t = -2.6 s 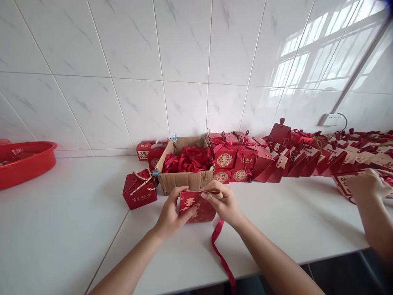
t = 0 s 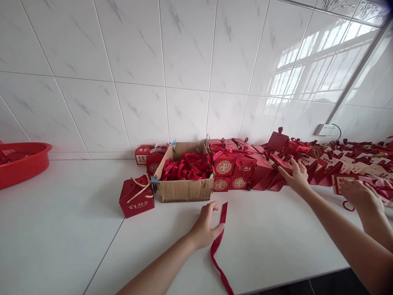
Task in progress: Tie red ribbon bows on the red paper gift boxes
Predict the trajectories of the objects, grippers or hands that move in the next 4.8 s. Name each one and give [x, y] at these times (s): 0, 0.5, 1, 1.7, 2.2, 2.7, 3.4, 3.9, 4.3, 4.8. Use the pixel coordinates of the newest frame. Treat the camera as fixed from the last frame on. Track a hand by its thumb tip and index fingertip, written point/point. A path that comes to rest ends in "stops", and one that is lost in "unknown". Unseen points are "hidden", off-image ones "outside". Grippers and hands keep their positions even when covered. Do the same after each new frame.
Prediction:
red patterned gift box with gold characters: [281, 166] [281, 168] [281, 170] [279, 171] [281, 172] [281, 172] [281, 172] [280, 170] [287, 165] [348, 162]

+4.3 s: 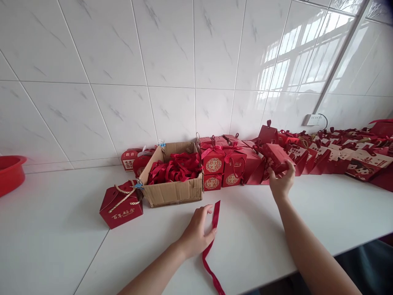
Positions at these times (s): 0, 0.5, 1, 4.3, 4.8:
red patterned gift box with gold characters: [277, 158] [333, 150] [291, 134] [269, 164] [269, 164]
right hand: [269, 169]/[286, 160] [316, 165]/[361, 168] [286, 147]/[305, 134] [255, 180]/[261, 173] [259, 177]/[265, 172]

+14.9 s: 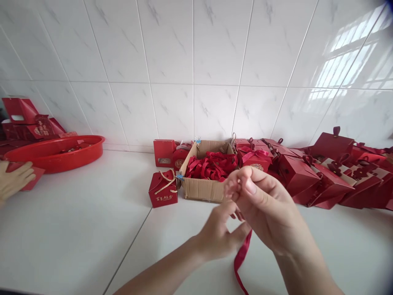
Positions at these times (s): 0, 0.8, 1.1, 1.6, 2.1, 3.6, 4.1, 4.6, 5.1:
right hand: [244, 181]/[244, 188] [233, 188]/[224, 194] [227, 198]/[225, 192] [225, 196]/[219, 186] [235, 191]/[228, 177] [249, 182]/[249, 166] [237, 195]/[237, 180] [230, 201]/[234, 187] [245, 190]/[250, 187]

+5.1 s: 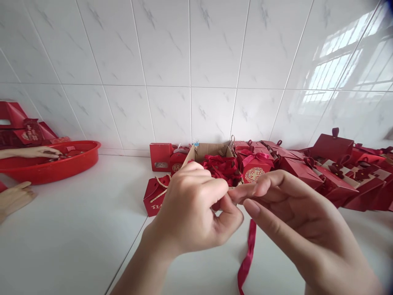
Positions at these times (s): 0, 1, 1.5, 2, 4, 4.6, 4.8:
small red gift box with rope handle: [156, 195] [156, 195] [156, 195] [156, 195] [171, 232] [184, 258] [195, 247]
left hand: [220, 194]/[208, 216] [260, 229]/[254, 251] outside outside [165, 208]/[166, 206] [180, 274]/[185, 259] [184, 257]/[194, 265]
right hand: [253, 202]/[260, 199] [302, 177]/[306, 179] outside outside unknown

